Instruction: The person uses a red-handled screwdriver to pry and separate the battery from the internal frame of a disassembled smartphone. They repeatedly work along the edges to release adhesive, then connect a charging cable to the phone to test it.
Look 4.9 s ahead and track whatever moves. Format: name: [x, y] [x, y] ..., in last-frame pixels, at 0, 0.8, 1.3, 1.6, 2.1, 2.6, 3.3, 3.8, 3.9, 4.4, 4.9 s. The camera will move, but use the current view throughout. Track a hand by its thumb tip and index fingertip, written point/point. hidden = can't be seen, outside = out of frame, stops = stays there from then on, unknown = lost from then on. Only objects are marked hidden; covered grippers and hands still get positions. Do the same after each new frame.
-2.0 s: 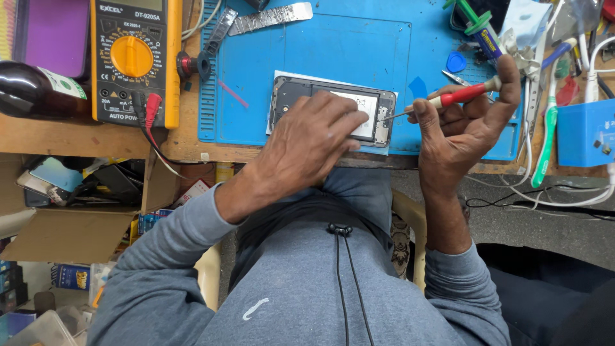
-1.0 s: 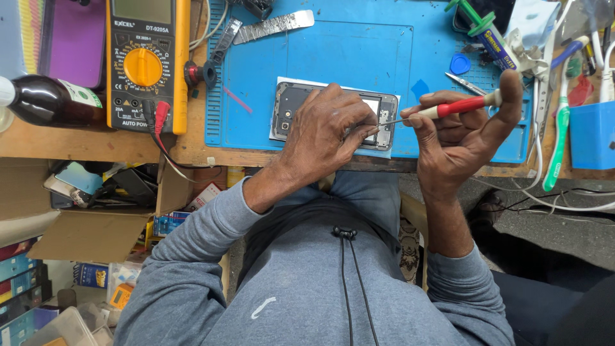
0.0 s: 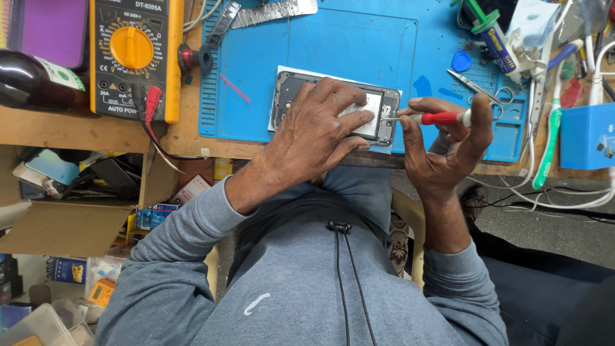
red-handled screwdriver: [430, 118] [418, 107] [421, 109] [409, 105] [413, 104] [416, 105] [410, 114] [491, 83] [468, 89] hidden hidden
black smartphone with printed screen film: [336, 109] [336, 109] [336, 109] [336, 109] [336, 109] [336, 109] [336, 109] [334, 108] [334, 108] [359, 47] [358, 42]
left hand: [364, 148]/[369, 116] [355, 144]/[371, 114] [354, 146]/[371, 115] [354, 144]/[370, 114] [354, 144]/[370, 114] [355, 145]/[370, 115] [354, 145]/[367, 115] [301, 137]/[315, 85] [294, 136]/[305, 85] [287, 31]/outside [343, 33]/outside
right hand: [401, 115]/[479, 92] [395, 111]/[426, 75] [403, 104]/[442, 80] [392, 112]/[416, 84] [396, 111]/[421, 81] [395, 112]/[427, 76] [395, 114]/[419, 86] [470, 87]/[517, 41] [453, 93]/[487, 59] [402, 72]/[407, 55] [396, 75]/[408, 41]

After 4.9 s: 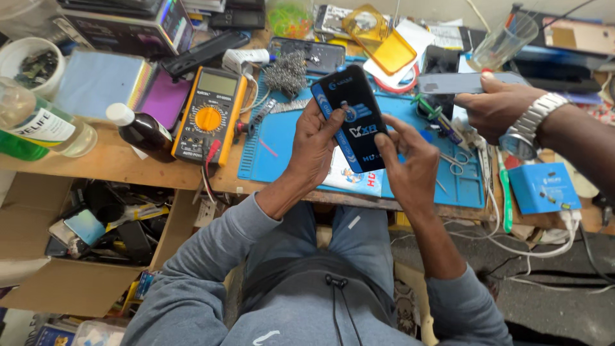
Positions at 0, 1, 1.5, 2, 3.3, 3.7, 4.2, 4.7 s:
black smartphone with printed screen film: [353, 118] [351, 142] [355, 145] [341, 152] [371, 232] outside [464, 228] [408, 213]
white charging cable: hidden hidden hidden hidden [461, 271] [503, 304] [467, 316] outside
left hand: [343, 111]/[343, 92] [342, 127]/[345, 118] [331, 108]/[347, 108] [312, 111]/[328, 119] [367, 260]/[374, 246] outside [449, 270]/[464, 249] [397, 241]/[411, 222]
right hand: [379, 137]/[384, 118] [378, 140]/[379, 129] [375, 178]/[375, 159] [365, 193]/[367, 175] [441, 305]/[436, 298] [519, 340]/[514, 322] outside outside

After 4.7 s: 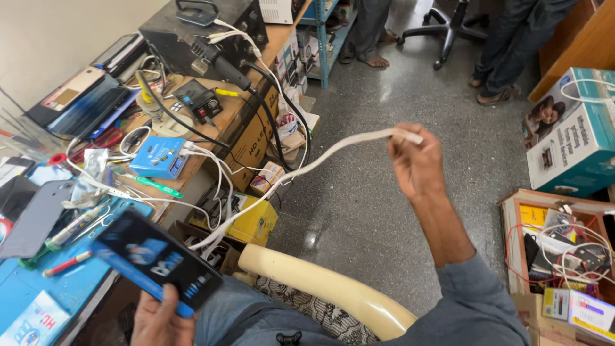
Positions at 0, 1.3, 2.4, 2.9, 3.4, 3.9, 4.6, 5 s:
black smartphone with printed screen film: [157, 261] [51, 316] [84, 201] outside [42, 267] [112, 274] [126, 275] [125, 279]
white charging cable: [300, 172] [269, 251] [255, 267] [187, 276] [210, 304] [214, 300] [214, 302] [212, 305]
left hand: [170, 287]/[166, 261] [93, 312]/[82, 306] [124, 252]/[115, 243] [37, 305]/[30, 298] [79, 314]/[73, 303] [70, 280]/[63, 261] [115, 273]/[57, 271] [37, 283]/[74, 272]
right hand: [395, 136]/[394, 129] [150, 292]/[149, 280] [148, 232]/[137, 214] [56, 276]/[46, 260] [111, 286]/[107, 275] [162, 278]/[149, 267] [169, 270]/[158, 258] [169, 279]/[158, 267]

